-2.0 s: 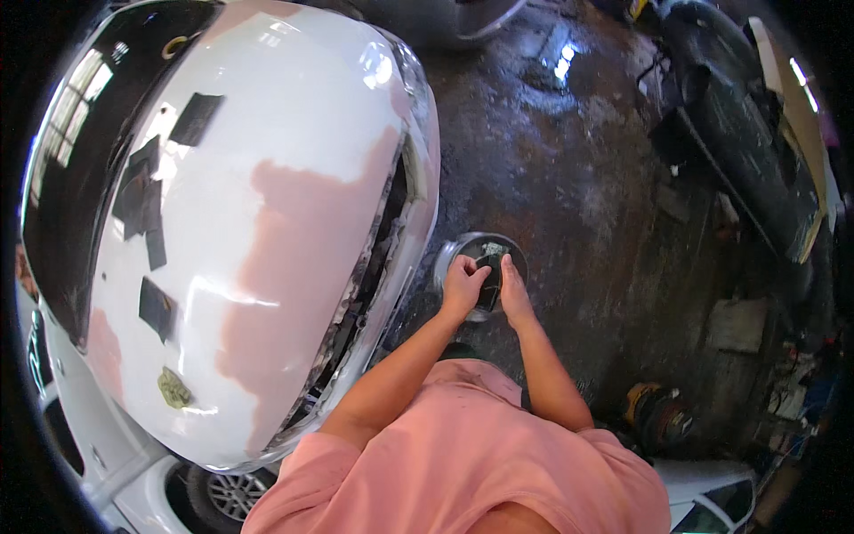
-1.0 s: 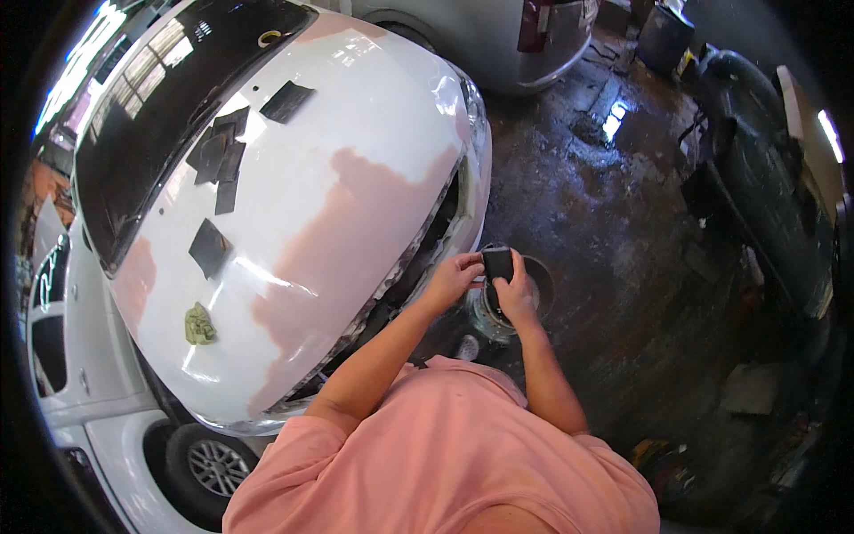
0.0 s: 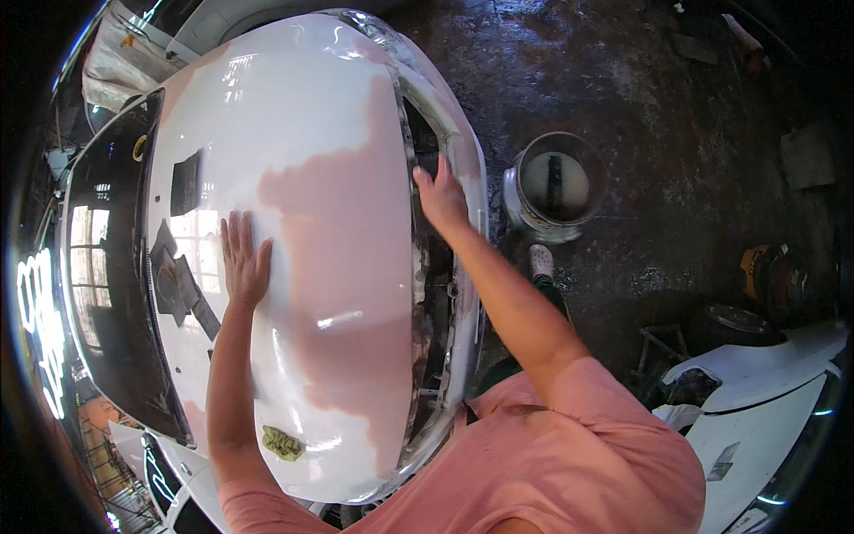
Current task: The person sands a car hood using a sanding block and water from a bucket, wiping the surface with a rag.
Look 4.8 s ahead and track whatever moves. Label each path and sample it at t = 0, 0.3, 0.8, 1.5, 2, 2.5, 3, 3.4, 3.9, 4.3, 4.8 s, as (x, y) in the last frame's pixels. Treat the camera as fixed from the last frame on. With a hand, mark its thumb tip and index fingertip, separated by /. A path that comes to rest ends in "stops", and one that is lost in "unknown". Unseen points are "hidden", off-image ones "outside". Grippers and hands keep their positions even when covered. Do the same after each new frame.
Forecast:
black sanding block: (428, 168) (422, 206) (423, 148) (424, 255) (429, 262) (428, 260) (429, 184) (420, 193) (414, 124) (399, 95) (406, 114)
right hand: (415, 167)/(442, 151) (410, 213)/(436, 188) (412, 151)/(438, 133) (408, 261)/(435, 235) (413, 263)/(437, 248) (412, 264)/(438, 247) (414, 187)/(445, 168) (406, 199)/(430, 179) (402, 126)/(425, 110) (388, 96)/(406, 89) (392, 113)/(410, 102)

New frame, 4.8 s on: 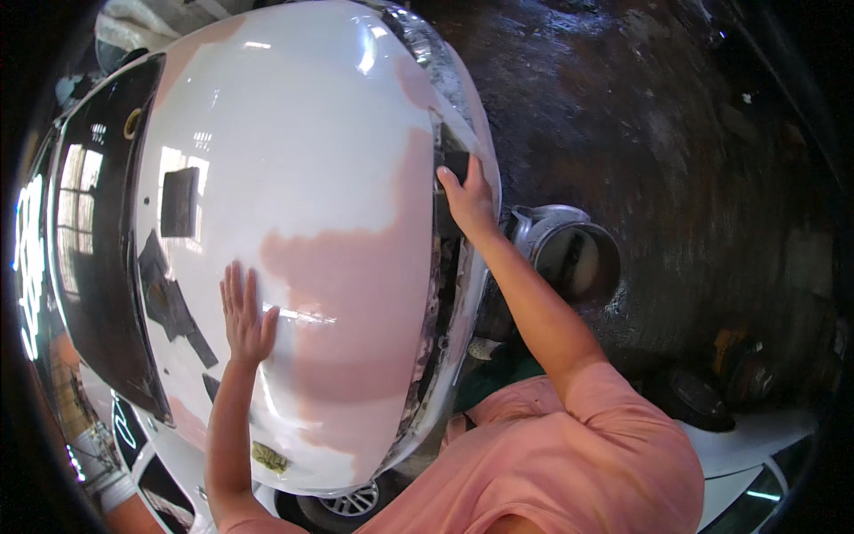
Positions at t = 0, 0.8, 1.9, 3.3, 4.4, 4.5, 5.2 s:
black sanding block: (455, 167) (552, 277) (548, 344) (526, 419) (548, 404) (554, 409) (547, 451)
black sandpaper strip with yellow backing: hidden hidden hidden (452, 374) (515, 420) (521, 422) (545, 451)
left hand: (273, 307)/(248, 269) (353, 299)/(329, 281) (219, 366)/(202, 363) (484, 401)/(467, 379) (492, 430)/(495, 413) (491, 432)/(495, 417) (514, 455)/(528, 452)
right hand: (440, 165)/(461, 149) (540, 290)/(555, 259) (537, 350)/(543, 327) (526, 410)/(510, 390) (555, 414)/(559, 382) (549, 423)/(555, 391) (539, 460)/(548, 449)

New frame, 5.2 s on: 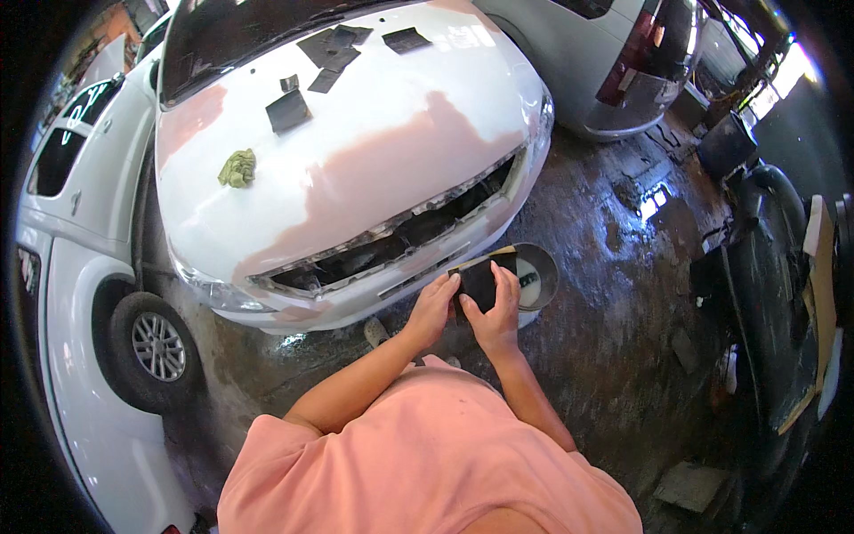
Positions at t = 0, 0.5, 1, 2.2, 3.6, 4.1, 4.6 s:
black sanding block: (482, 284) (470, 273) (420, 242) (488, 252) hidden (521, 216) (490, 127)
crumpled green rag: (237, 168) (237, 168) (237, 168) (237, 168) hidden (495, 197) (405, 94)
black sandpaper strip with yellow backing: (482, 282) (471, 270) (420, 239) (488, 252) hidden (521, 216) (490, 127)
left hand: (456, 273)/(462, 286) (448, 271)/(459, 267) (413, 234)/(414, 227) (279, 86)/(271, 68) (489, 318)/(488, 316) (483, 199)/(493, 188) (411, 115)/(417, 84)
right hand: (466, 297)/(494, 264) (456, 288)/(481, 253) (433, 252)/(444, 221) (484, 260)/(498, 252) (504, 301)/(506, 304) (515, 222)/(522, 211) (491, 140)/(497, 127)

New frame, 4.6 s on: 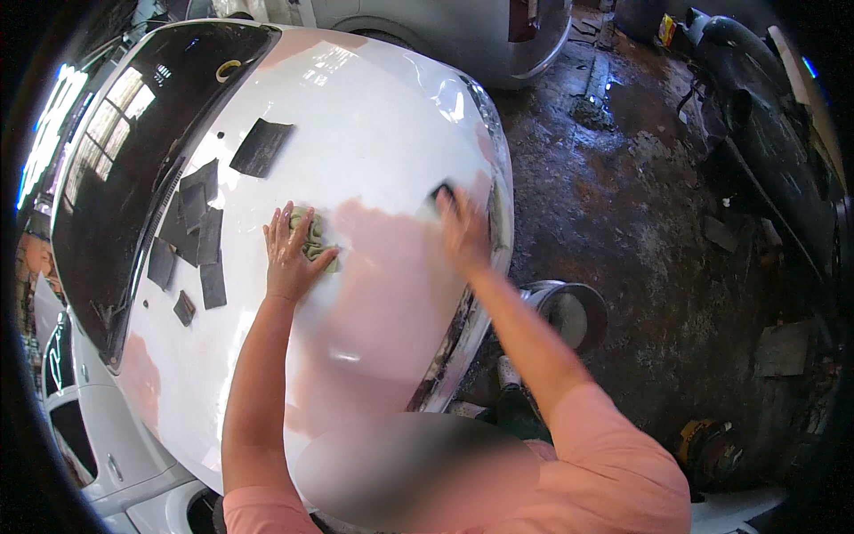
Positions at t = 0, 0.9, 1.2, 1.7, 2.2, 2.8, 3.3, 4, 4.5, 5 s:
black sanding block: (443, 196) (455, 150) (393, 258) (375, 190) (365, 192) (333, 202) (329, 221) (371, 179) (393, 112) (364, 135)
crumpled green rag: (311, 240) (318, 202) (301, 217) (309, 212) (319, 203) (267, 276) (255, 295) (253, 289) (266, 276) (267, 277)
black sandpaper strip with yellow backing: (443, 196) (455, 150) (390, 258) (375, 190) (365, 192) (333, 202) (329, 221) (371, 179) (393, 112) (364, 135)
left hand: (338, 248)/(316, 204) (334, 224)/(317, 185) (321, 233)/(303, 196) (324, 223)/(309, 192) (330, 211)/(322, 193) (283, 284)/(266, 265) (280, 298)/(255, 278) (284, 295)/(257, 273) stops
right hand: (455, 213)/(452, 190) (460, 175)/(455, 155) (409, 259)/(385, 247) (391, 197)/(375, 183) (378, 209)/(360, 196) (353, 222)/(334, 212) (354, 237)/(335, 227) (388, 185)/(368, 171) (389, 142)/(386, 131) (372, 160)/(358, 146)

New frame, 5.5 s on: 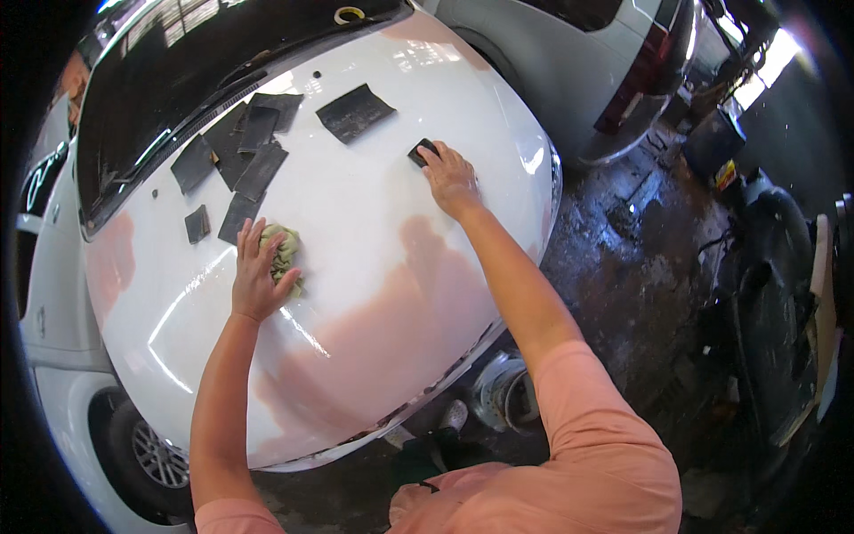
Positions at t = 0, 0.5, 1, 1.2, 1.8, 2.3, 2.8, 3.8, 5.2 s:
black sanding block: (423, 154) (497, 187) (505, 224) (460, 304) (513, 240) (538, 235) (534, 240) (400, 229) (412, 283)
black sandpaper strip with yellow backing: (423, 154) (497, 187) (505, 224) (460, 304) (513, 240) (538, 235) (534, 240) (397, 226) (411, 281)
left hand: (295, 272)/(282, 237) (416, 238)/(400, 198) (442, 297)/(431, 253) (423, 345)/(421, 299) (406, 248)/(399, 196) (409, 247)/(404, 196) (404, 246)/(403, 197) (321, 352)/(314, 304) (320, 351)/(314, 304)
right hand: (426, 178)/(423, 159) (483, 209)/(487, 188) (489, 245)/(500, 226) (457, 309)/(465, 288) (495, 266)/(506, 246) (522, 252)/(532, 235) (511, 260)/(521, 244) (400, 260)/(387, 236) (412, 302)/(403, 281)

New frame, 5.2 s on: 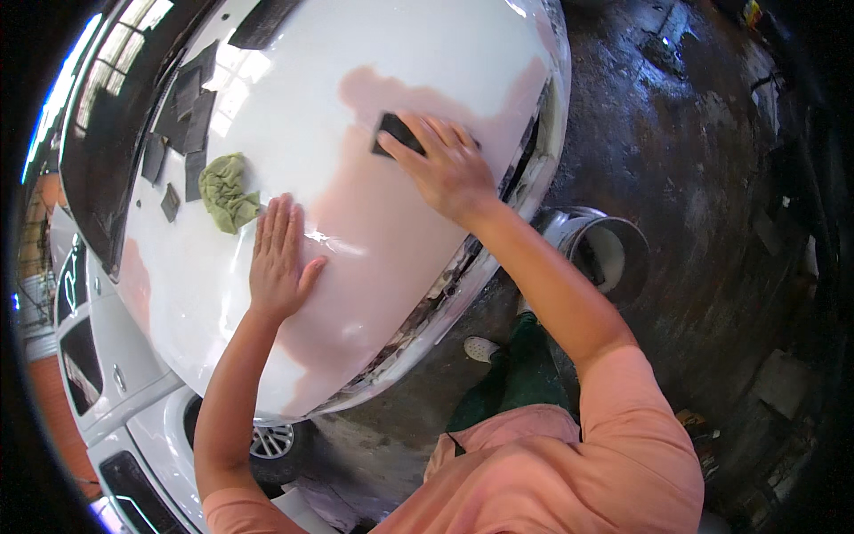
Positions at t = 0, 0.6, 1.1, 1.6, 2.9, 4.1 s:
black sanding block: (403, 136) (449, 137) (399, 109) (551, 268) (514, 192) (474, 213)
black sandpaper strip with yellow backing: (400, 135) (447, 135) (394, 107) (551, 268) (514, 192) (474, 213)
right hand: (413, 161)/(388, 138) (459, 173)/(439, 145) (401, 149)/(377, 119) (544, 288)/(546, 265) (511, 217)/(522, 184) (469, 231)/(475, 202)

